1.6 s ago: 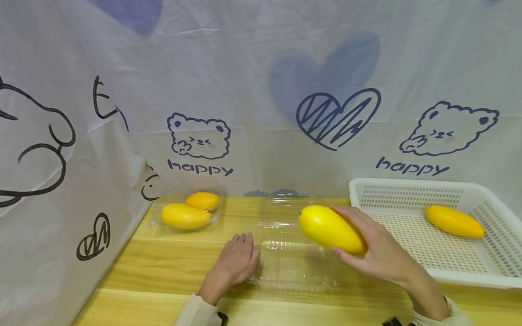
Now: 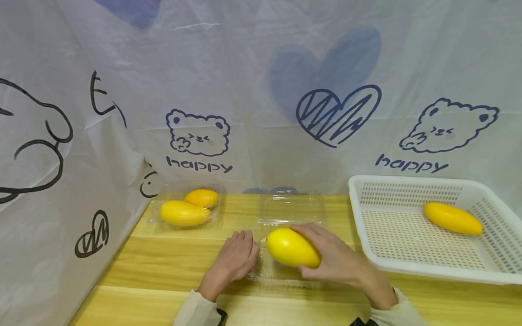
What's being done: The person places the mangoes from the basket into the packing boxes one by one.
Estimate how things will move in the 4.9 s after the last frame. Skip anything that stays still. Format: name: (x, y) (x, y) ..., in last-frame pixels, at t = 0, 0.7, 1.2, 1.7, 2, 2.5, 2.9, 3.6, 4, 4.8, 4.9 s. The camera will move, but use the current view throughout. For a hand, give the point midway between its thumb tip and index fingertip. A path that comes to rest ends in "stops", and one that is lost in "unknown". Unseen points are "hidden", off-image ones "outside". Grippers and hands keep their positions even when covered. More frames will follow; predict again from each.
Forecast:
large yellow mango: (294, 248) (290, 255) (287, 261) (285, 266) (284, 265) (285, 264) stops
right hand: (290, 243) (285, 248) (281, 254) (280, 255) (279, 254) (282, 251) (293, 251) (323, 226) (344, 216) (378, 202) (380, 202)

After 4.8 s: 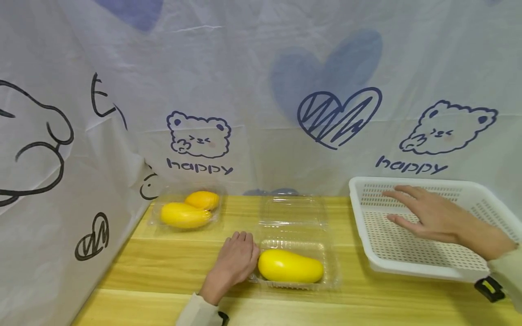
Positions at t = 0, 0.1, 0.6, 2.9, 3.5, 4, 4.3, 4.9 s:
small orange-yellow mango: (453, 219) (453, 219) (453, 219) hidden hidden hidden (434, 208) (423, 205)
right hand: (379, 204) (381, 204) (396, 202) unknown

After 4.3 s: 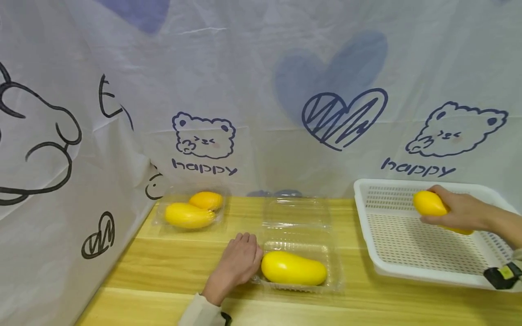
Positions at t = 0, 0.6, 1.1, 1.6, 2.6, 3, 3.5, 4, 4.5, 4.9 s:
small orange-yellow mango: (441, 211) (430, 208) (417, 213) (410, 219) (390, 223) (380, 224) (367, 226) (347, 226) (321, 229) (312, 236)
right hand: (411, 206) (405, 202) (395, 203) (390, 207) (374, 215) (364, 216) (353, 218) (334, 221) (311, 224) (304, 230)

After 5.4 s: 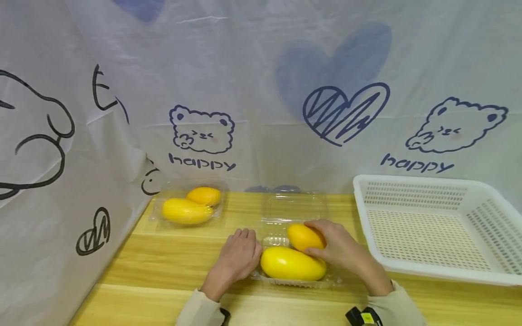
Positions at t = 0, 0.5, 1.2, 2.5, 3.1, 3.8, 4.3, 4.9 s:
right hand: (301, 232) (300, 234) (298, 237) (325, 207) (322, 213) (320, 209) (320, 206) (320, 202)

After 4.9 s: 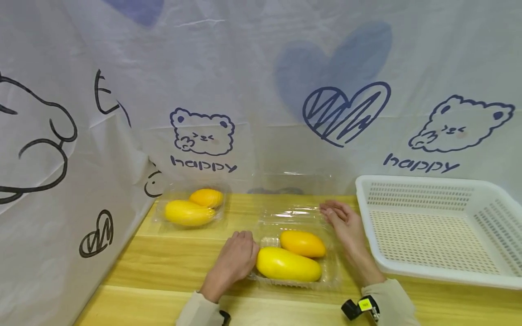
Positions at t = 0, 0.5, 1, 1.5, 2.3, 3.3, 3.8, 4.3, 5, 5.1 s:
large yellow mango: (289, 264) (288, 254) (289, 243) (289, 232) (286, 228) stops
small orange-yellow mango: (303, 244) (302, 235) (302, 225) (301, 215) (298, 210) stops
clear plastic clamshell box: (293, 243) (292, 236) (293, 231) (292, 223) stops
left hand: (252, 241) (252, 233) (256, 225) (258, 216) (251, 216) (253, 224) stops
right hand: (322, 203) (321, 201) (322, 200) (321, 200) (324, 210) (323, 219) (294, 234) (263, 239) (256, 234) (255, 234)

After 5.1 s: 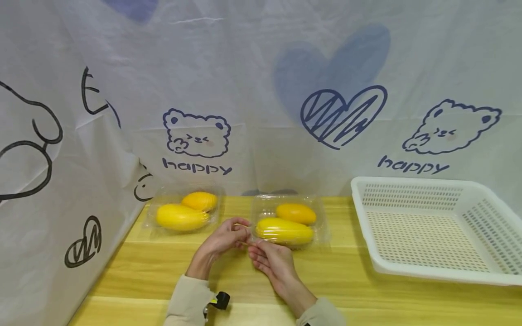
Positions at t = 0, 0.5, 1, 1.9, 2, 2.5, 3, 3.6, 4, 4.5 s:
left hand: (248, 225) (248, 225) (248, 224) (249, 224) (249, 224) (248, 221) (257, 226) (301, 246) (309, 240) (312, 235)
right hand: (252, 237) (251, 237) (251, 237) (287, 222) (293, 218) (315, 208) (322, 211) (322, 214) (320, 217) (316, 218)

